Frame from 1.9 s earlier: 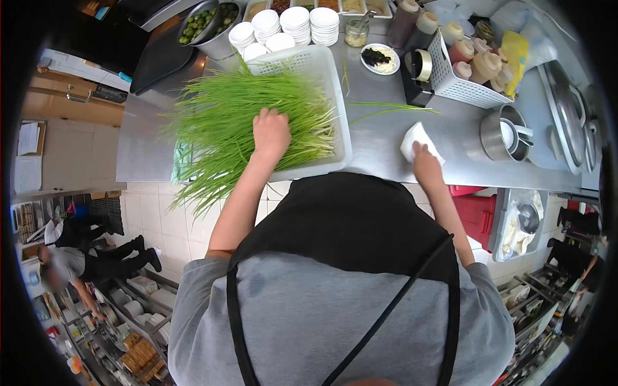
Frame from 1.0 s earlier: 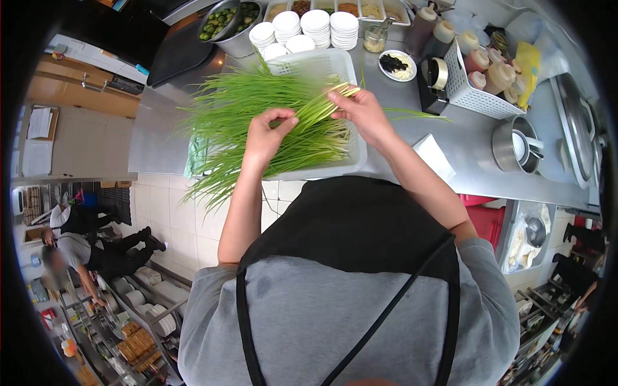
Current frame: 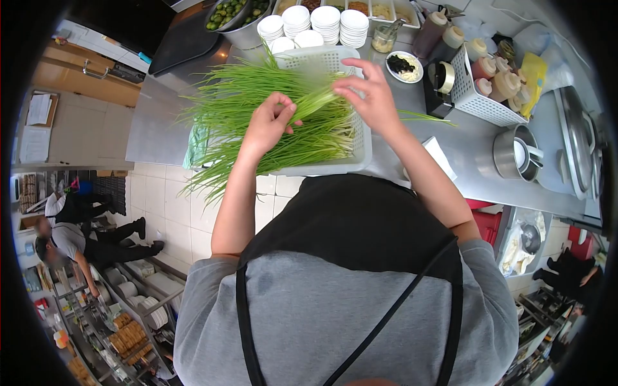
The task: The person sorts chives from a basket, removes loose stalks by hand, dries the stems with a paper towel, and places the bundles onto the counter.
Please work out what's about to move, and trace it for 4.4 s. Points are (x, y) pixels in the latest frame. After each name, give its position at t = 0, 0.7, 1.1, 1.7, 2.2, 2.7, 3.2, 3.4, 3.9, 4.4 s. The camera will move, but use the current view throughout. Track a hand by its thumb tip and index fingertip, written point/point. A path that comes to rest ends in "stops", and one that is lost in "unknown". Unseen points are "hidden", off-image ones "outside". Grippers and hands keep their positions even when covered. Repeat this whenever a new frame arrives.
white paper towel: (437, 159) (437, 159) (437, 159) (437, 159) (437, 159) (425, 170) (420, 118) (381, 96) (444, 71) (375, 89)
small bunch of chives: (303, 107) (305, 107) (306, 105) (289, 87) (275, 59) (312, 60) (363, 82) (373, 99) (357, 86) (370, 87)
left hand: (294, 106)/(291, 108) (296, 112)/(296, 114) (298, 106)/(300, 110) (293, 90)/(296, 86) (281, 40)/(288, 36) (316, 63)/(324, 55) (368, 85)/(368, 81) (370, 103)/(374, 96) (355, 94)/(354, 101) (361, 113)/(362, 108)
right hand: (343, 88)/(341, 79) (351, 84)/(352, 80) (353, 61)/(351, 64) (310, 108)/(309, 106) (332, 143)/(332, 140) (425, 153)/(431, 143) (434, 115)/(424, 104) (381, 89)/(371, 81) (457, 69)/(440, 58) (378, 79)/(363, 76)

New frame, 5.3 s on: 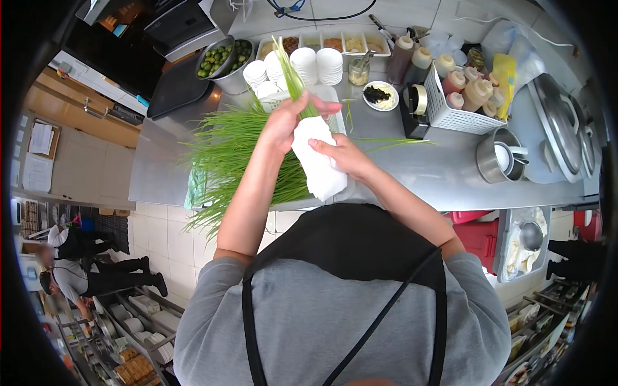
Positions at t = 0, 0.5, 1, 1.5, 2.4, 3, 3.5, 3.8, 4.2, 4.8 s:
white paper towel: (319, 158) (364, 179) (501, 186) (500, 192) (400, 178) (370, 183) stops
small bunch of chives: (305, 106) (265, 89) (423, 141) (410, 152) (417, 153) stops
small bunch of chives: hidden hidden hidden hidden hidden hidden hidden (284, 172) (281, 157) (295, 158)
left hand: (304, 88)/(320, 101) (227, 42)/(234, 51) (438, 152)/(429, 154) (413, 153)/(412, 154) (285, 125)/(282, 119) (300, 177)/(304, 161) (298, 191)/(295, 184) (290, 179)/(287, 171) (282, 160)/(281, 159) (275, 147)/(270, 140)
right hand: (310, 142)/(307, 147) (360, 167)/(355, 168) (512, 181)/(505, 175) (509, 187)/(501, 182) (398, 173)/(405, 159) (364, 169)/(367, 151) (351, 173)/(349, 155) (351, 169)/(350, 151) (313, 148)/(318, 140) (315, 138)/(316, 135)

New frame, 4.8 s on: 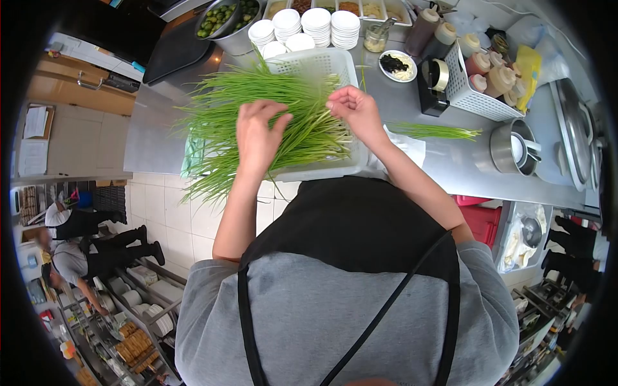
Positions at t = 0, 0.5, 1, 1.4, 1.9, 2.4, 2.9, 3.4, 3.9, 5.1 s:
small bunch of chives: (305, 125) (312, 122) (295, 116) (238, 58) (294, 111) (301, 114) (303, 111) (294, 112) (307, 106) (292, 109)
left hand: (284, 112)/(278, 103) (317, 124)/(315, 125) (302, 113)/(303, 113) (238, 49)/(248, 40) (295, 108)/(294, 108) (307, 110)/(302, 107) (308, 109)/(305, 105) (300, 112)/(298, 107) (315, 93)/(322, 97) (300, 109)/(302, 111)
right hand: (329, 104)/(331, 100) (321, 114)/(324, 114) (364, 72)/(369, 73) (336, 111)/(334, 108) (336, 100)/(332, 96) (323, 91)/(320, 91) (315, 104)/(315, 108) (332, 90)/(331, 91) (338, 76)/(333, 76) (314, 91)/(313, 90)

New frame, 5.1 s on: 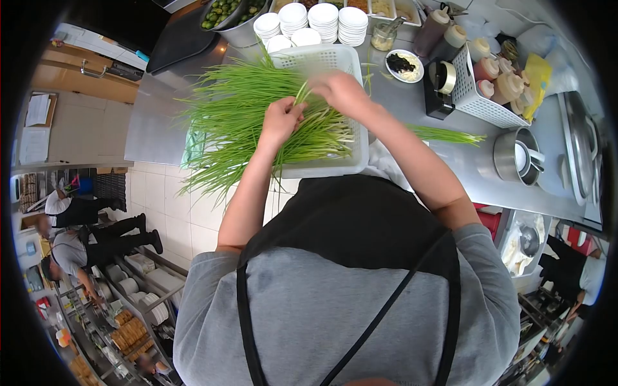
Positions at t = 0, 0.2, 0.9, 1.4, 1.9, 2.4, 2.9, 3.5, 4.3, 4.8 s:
small bunch of chives: (295, 106) (272, 102) (283, 105) (273, 99) (283, 111) (281, 111) (281, 108) (280, 109) (294, 107) (273, 102)
left hand: (302, 106)/(304, 108) (282, 100)/(286, 103) (289, 102)/(294, 102) (281, 96)/(288, 98) (301, 117)/(300, 115) (297, 115)/(297, 115) (296, 110)/(296, 110) (295, 108)/(296, 108) (309, 106)/(310, 103) (284, 100)/(287, 101)
right hand: (317, 88)/(317, 87) (319, 113)/(320, 114) (312, 105)/(312, 102) (320, 124)/(319, 121) (321, 108)/(320, 102) (326, 85)/(325, 80) (335, 68)/(335, 65) (347, 58)/(345, 58) (319, 95)/(322, 95) (374, 86)/(367, 78)

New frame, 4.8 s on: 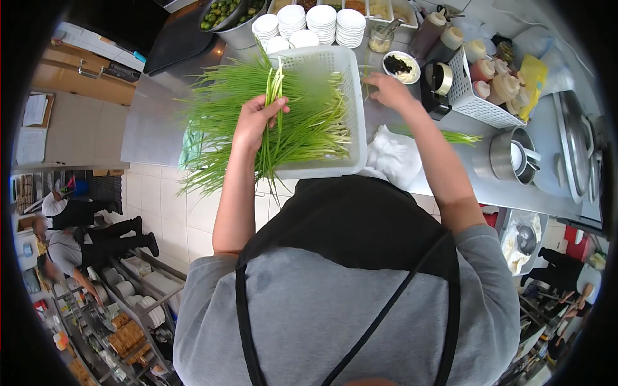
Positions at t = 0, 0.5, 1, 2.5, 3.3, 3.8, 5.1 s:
small bunch of chives: (272, 102) (276, 100) (300, 106) (287, 107) (281, 107) (274, 104) (283, 105)
left hand: (283, 101)/(287, 102) (288, 97)/(292, 100) (310, 107)/(314, 113) (299, 105)/(303, 106) (293, 105)/(297, 107) (286, 101)/(291, 101) (294, 103)/(297, 101)
right hand: (372, 87)/(365, 79) (343, 94)/(338, 93) (321, 92)/(320, 89) (333, 76)/(330, 72) (358, 49)/(357, 47) (334, 86)/(334, 84) (323, 87)/(322, 89)

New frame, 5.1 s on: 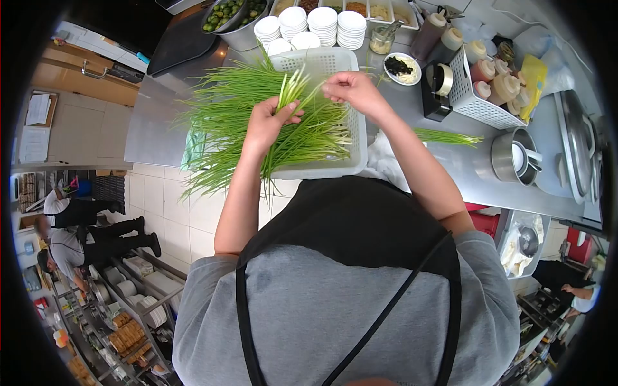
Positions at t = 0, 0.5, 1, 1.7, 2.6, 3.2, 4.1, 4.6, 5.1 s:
white paper towel: (385, 161) (385, 161) (385, 161) (385, 161) (385, 161) (397, 162) (445, 34) (368, 71) (352, 98)
small bunch of chives: (284, 106) (287, 106) (289, 106) (293, 106) (280, 107) (285, 94) (353, 96) (325, 54) (321, 81)
right hand: (324, 88)/(323, 90) (321, 87)/(321, 90) (322, 91)/(323, 94) (329, 80)/(326, 82) (378, 38)/(376, 36) (390, 159)/(388, 149) (409, 31)/(397, 29) (334, 66)/(323, 59) (321, 79)/(311, 86)

